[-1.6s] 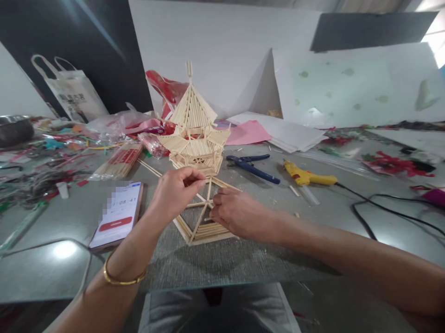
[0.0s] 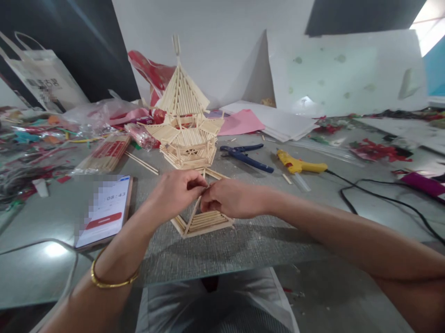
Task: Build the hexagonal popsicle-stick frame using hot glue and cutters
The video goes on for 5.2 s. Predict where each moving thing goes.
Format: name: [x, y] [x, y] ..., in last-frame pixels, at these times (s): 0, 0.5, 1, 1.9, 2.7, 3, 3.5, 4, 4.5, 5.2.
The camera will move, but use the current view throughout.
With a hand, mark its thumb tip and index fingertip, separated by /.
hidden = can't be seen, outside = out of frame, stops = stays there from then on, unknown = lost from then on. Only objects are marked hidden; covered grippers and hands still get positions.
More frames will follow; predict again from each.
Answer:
left hand: [204, 189]/[206, 191] [201, 206]/[200, 203] [201, 208]/[204, 204] [199, 195]/[200, 189] [192, 207]/[196, 210] [193, 208]/[196, 211] [196, 199]/[192, 202] [196, 199]/[191, 202] [196, 208]/[184, 216] [200, 203]/[195, 209]
right hand: [215, 207]/[207, 216] [216, 207]/[213, 212] [216, 206]/[211, 208] [210, 202]/[208, 207] [221, 204]/[219, 209] [218, 203]/[218, 210] [208, 205]/[213, 211] [209, 207]/[216, 212] [213, 203]/[215, 208] [213, 206]/[220, 211]

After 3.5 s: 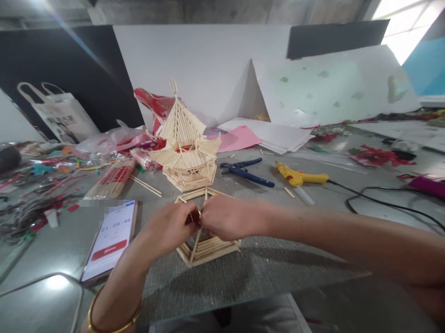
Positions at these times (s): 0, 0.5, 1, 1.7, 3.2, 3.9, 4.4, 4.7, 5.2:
left hand: [198, 222]/[194, 225] [198, 222]/[194, 224] [199, 231]/[187, 241] [202, 226]/[198, 232] [205, 235]/[208, 240] stops
right hand: [210, 228]/[216, 233] [211, 229]/[219, 234] [215, 225]/[218, 230] [216, 228]/[222, 233] [222, 230]/[220, 237] [222, 227]/[223, 238] [226, 230]/[222, 240] [225, 230]/[218, 238] [231, 231]/[224, 240]

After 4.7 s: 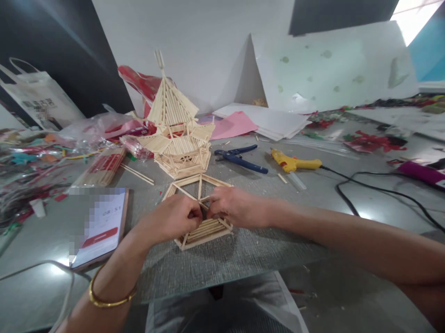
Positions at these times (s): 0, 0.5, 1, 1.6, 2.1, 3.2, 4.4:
left hand: [194, 221]/[200, 227] [195, 220]/[200, 227] [195, 219]/[202, 225] [197, 219]/[200, 226] [198, 219]/[200, 225] [197, 220]/[200, 226] [180, 256]/[176, 231]
right hand: [217, 216]/[210, 223] [223, 216]/[216, 225] [217, 217]/[214, 224] [217, 189]/[213, 192] [218, 218]/[217, 223] [213, 213]/[211, 222] [218, 183]/[225, 185]

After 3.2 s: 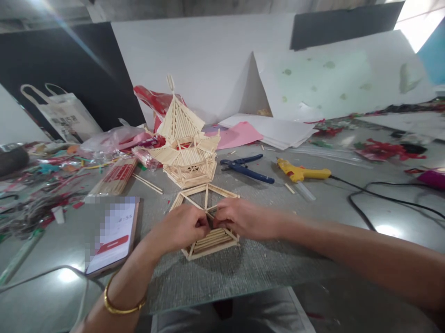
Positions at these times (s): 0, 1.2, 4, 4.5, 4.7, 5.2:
hexagonal wooden stick frame: [206, 218] [207, 223] [226, 260] [227, 203] [212, 191] [211, 204]
left hand: [204, 230]/[206, 237] [187, 267]/[183, 240] unknown
right hand: [219, 223]/[217, 232] [223, 194]/[231, 195] [280, 326]/[259, 310] [264, 198]/[252, 194] [234, 163]/[232, 167] [220, 172]/[224, 177]

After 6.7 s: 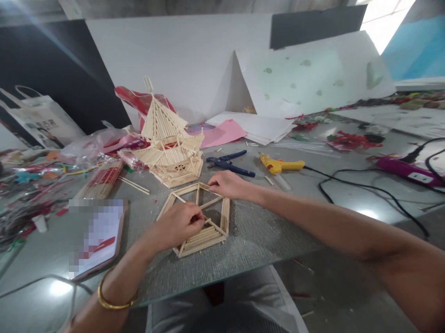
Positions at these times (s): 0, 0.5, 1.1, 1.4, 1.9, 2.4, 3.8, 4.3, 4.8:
yellow hot glue gun: [278, 165] [278, 165] [278, 165] [278, 165] [278, 165] [278, 165] [275, 165] [273, 159] [251, 184]
short wooden stick piece: hidden [200, 211] [202, 211] [200, 207] [198, 205] [189, 203] hidden hidden hidden
left hand: [202, 220]/[202, 227] [199, 215]/[196, 221] [201, 215]/[196, 221] [199, 213]/[196, 217] [196, 208]/[194, 214] [191, 197]/[192, 203] [169, 192]/[169, 196] [168, 189]/[169, 192] [168, 183]/[172, 190]
right hand: [212, 190]/[213, 194] [205, 209]/[202, 214] [199, 210]/[208, 213] [204, 207]/[206, 209] [202, 201]/[204, 205] [203, 186]/[205, 191] [284, 171]/[279, 169] [279, 168]/[275, 163] [248, 194]/[254, 190]

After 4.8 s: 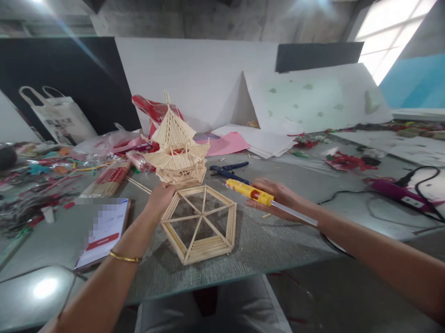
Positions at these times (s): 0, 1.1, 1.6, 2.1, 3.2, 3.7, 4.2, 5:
hexagonal wooden stick frame: [200, 221] [203, 202] [205, 202] [206, 202] [206, 203] [206, 203] [206, 203] hidden
yellow hot glue gun: [252, 192] [235, 247] [230, 249] [229, 249] [234, 249] [240, 250] [248, 254] [247, 259]
left hand: [174, 186]/[176, 193] [165, 171]/[158, 167] stops
right hand: [248, 202]/[254, 199] [240, 253]/[242, 250] [235, 253]/[235, 245] [233, 255]/[233, 245] [240, 254]/[242, 249] [248, 254]/[251, 251] [262, 257]/[261, 255] [257, 258]/[257, 257]

